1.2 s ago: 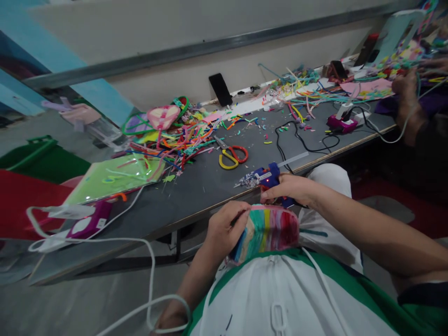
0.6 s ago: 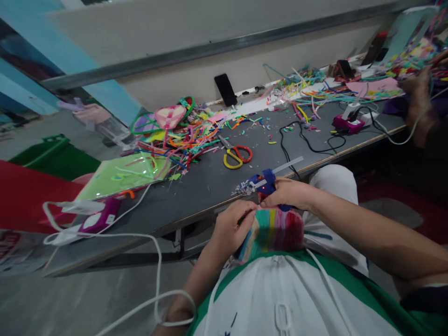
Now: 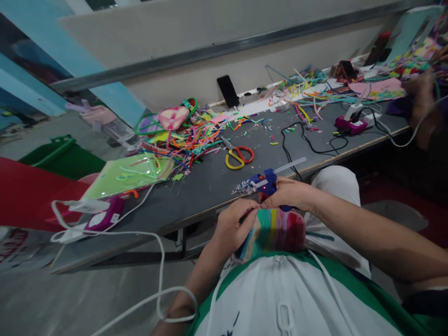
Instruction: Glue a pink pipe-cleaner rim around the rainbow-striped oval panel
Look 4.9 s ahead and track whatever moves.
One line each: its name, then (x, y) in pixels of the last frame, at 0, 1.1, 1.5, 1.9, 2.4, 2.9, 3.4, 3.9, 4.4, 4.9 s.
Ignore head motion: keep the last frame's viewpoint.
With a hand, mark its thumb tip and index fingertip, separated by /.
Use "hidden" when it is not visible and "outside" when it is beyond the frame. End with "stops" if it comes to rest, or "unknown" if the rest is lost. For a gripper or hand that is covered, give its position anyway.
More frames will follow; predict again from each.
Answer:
rainbow-striped oval panel with pink rim: (272, 231) (244, 215) (239, 228) (239, 226) (238, 228) (242, 226) (246, 225) stops
blue hot glue gun: (261, 184) (278, 169) (251, 188) (247, 188) (248, 193) (251, 190) (254, 191) (254, 190) (255, 192) (259, 197)
left hand: (255, 212)/(260, 211) (226, 210)/(230, 195) (220, 227)/(219, 203) (220, 216)/(227, 207) (225, 220)/(225, 220) (227, 219)/(227, 219) (230, 226)/(231, 222) (234, 222)/(233, 222) (233, 220)/(232, 213) (233, 224)/(237, 221)
right hand: (263, 209)/(263, 198) (264, 193)/(265, 186) (244, 209)/(248, 203) (241, 209)/(244, 203) (240, 215)/(244, 209) (245, 210)/(249, 205) (248, 210)/(251, 207) (247, 209)/(251, 206) (247, 211)/(252, 208) (251, 215)/(254, 211)

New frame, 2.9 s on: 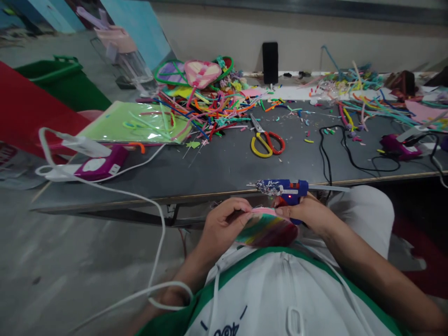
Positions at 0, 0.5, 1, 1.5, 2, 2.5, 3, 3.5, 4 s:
rainbow-striped oval panel with pink rim: (267, 229) (272, 228) (273, 227) (271, 228) (273, 232) (275, 237) stops
blue hot glue gun: (285, 189) (287, 191) (288, 190) (291, 194) (296, 201) (308, 209) (325, 221) stops
left hand: (249, 214)/(250, 214) (252, 224)/(256, 221) (256, 220)/(257, 221) (255, 217)/(256, 208) (258, 223)/(262, 220) (261, 231)/(266, 227) stops
right hand: (275, 211)/(276, 205) (276, 211)/(277, 207) (277, 211)/(278, 207) (278, 213)/(280, 210) (282, 220)/(282, 215) unknown

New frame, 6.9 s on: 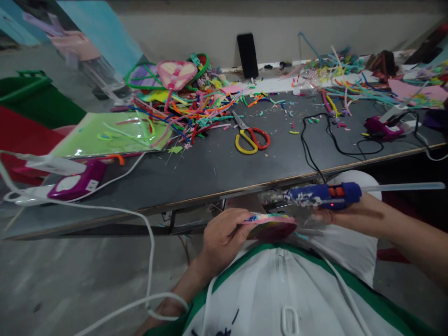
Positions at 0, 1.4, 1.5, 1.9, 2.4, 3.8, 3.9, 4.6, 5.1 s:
rainbow-striped oval panel with pink rim: (270, 227) (265, 228) (266, 229) (266, 227) (265, 223) (263, 223) (262, 222) (265, 216) (274, 166)
blue hot glue gun: (322, 197) (294, 199) (291, 198) (288, 196) (283, 194) (280, 193) (277, 192) (283, 178) (302, 115)
left hand: (251, 223)/(254, 221) (243, 217)/(244, 220) (245, 219)/(245, 222) (250, 221)/(251, 224) (249, 217)/(250, 217) (250, 214)/(245, 218) (249, 213)/(245, 217) (247, 199)/(251, 198) (263, 133)/(261, 133)
right hand: (308, 218)/(304, 211) (277, 213)/(277, 213) (275, 213)/(276, 213) (273, 211)/(272, 211) (272, 207)/(271, 207) (269, 207)/(270, 207) (267, 206)/(267, 206) (270, 190)/(272, 190) (287, 135)/(289, 134)

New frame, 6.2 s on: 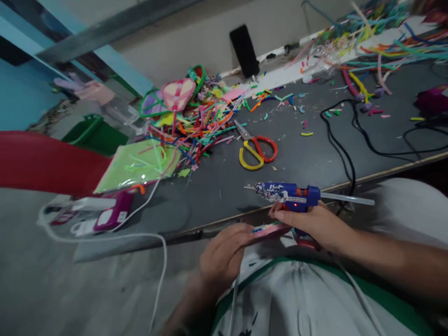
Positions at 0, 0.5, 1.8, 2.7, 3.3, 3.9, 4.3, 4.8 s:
rainbow-striped oval panel with pink rim: (267, 233) (247, 260) (256, 221) (257, 226) (270, 287) (275, 285) (281, 282) (286, 282)
blue hot glue gun: (290, 195) (272, 231) (307, 132) (302, 158) stops
left hand: (243, 240)/(256, 239) (237, 267)/(237, 264) (233, 171)/(233, 173) (251, 188)/(251, 189) (258, 253)/(262, 251) (262, 265)/(273, 263) (257, 260)/(271, 263) (258, 265)/(273, 268)
right hand: (275, 214)/(274, 214) (256, 246)/(257, 244) (284, 157)/(292, 157) (280, 198)/(278, 178) (304, 252)/(284, 247) (313, 258)/(285, 254) (300, 259)/(291, 249) (305, 266)/(296, 265)

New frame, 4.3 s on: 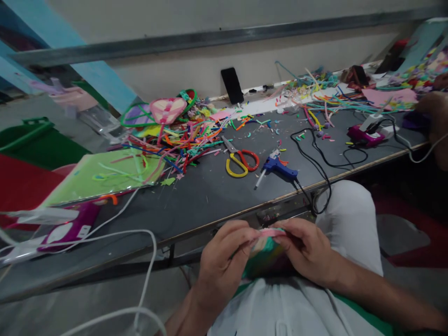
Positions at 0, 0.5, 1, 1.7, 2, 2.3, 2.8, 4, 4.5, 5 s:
rainbow-striped oval panel with pink rim: (267, 254) (270, 254) (268, 253) (266, 254) (266, 251) (266, 252) (266, 253) (261, 253) (261, 250) (261, 239)
left hand: (247, 241)/(258, 238) (248, 245)/(260, 241) (249, 246)/(261, 241) (247, 243)/(260, 239) (240, 247)/(253, 244) (240, 250)/(252, 250) (242, 244)/(253, 243) (248, 238)/(255, 237) (246, 233)/(253, 232) (244, 214)/(246, 209)
right hand: (280, 237)/(273, 229) (284, 242)/(277, 242) (286, 241)/(275, 237) (285, 238)/(270, 236) (283, 241)/(277, 231) (287, 243)/(278, 240) (284, 242)/(274, 236) (282, 240)/(265, 230) (279, 237)/(263, 219) (276, 213)/(268, 208)

